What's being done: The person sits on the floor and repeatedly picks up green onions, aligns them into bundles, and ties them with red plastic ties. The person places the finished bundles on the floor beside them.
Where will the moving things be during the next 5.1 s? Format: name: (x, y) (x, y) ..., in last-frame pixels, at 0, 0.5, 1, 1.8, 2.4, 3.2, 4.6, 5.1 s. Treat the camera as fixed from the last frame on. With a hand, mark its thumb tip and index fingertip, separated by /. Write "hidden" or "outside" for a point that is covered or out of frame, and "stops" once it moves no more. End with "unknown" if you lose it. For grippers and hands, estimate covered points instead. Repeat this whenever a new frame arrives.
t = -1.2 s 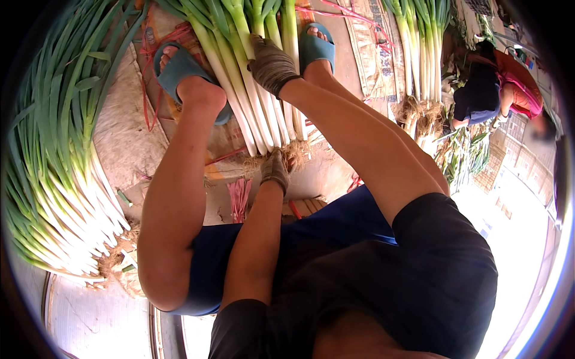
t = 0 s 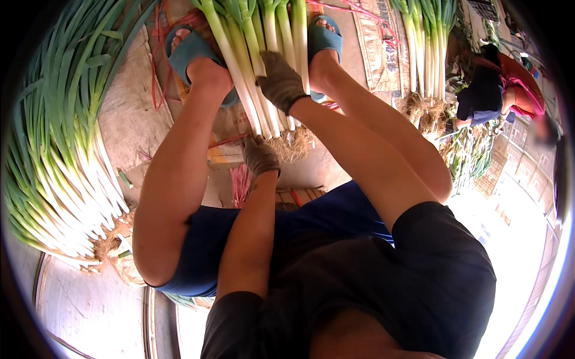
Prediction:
long green onion: hidden hidden hidden (93, 160) (127, 245) (458, 99) (263, 40) (259, 22)
bunch of green onions: (261, 40) (254, 37) (249, 28) (249, 28) (249, 28) (249, 28) (262, 33) (256, 27)
left hand: (256, 135)/(250, 133) (254, 137)/(252, 138) (234, 191)/(223, 150) (119, 207)/(117, 205) (207, 322)/(201, 310) (347, 225)/(342, 199) (287, 137)/(283, 139) (287, 144)/(287, 147)
right hand: (259, 78)/(264, 53) (257, 93)/(256, 64) (299, 60)/(287, 34) (349, 107)/(334, 81) (284, 257)/(264, 237) (480, 79)/(454, 47) (243, 2)/outside outside

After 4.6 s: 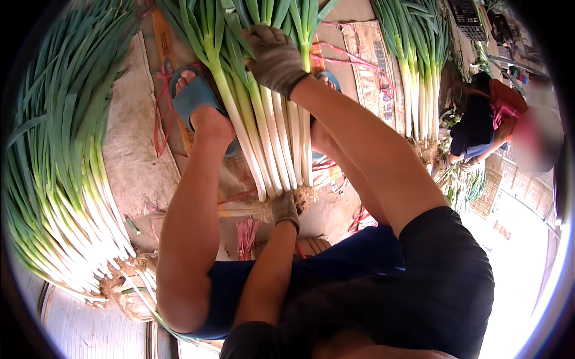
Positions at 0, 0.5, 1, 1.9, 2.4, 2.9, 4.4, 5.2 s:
long green onion: (267, 97) (263, 77) (259, 74) (257, 73) (262, 69) (267, 95) hidden hidden
long green onion: hidden hidden hidden hidden hidden hidden (71, 214) (116, 299)
bunch of green onions: (265, 90) (259, 82) (253, 80) (252, 78) (258, 75) (265, 95) (249, 90) (249, 90)
left hand: (289, 190)/(285, 190) (289, 197)/(289, 198) (292, 198)/(292, 200) (293, 200)/(293, 202) (293, 195)/(292, 197) (292, 193)/(295, 195) (99, 235)/(89, 236) (158, 319)/(160, 312)
right hand: (248, 60)/(248, 30) (211, 6)/outside outside outside outside unknown

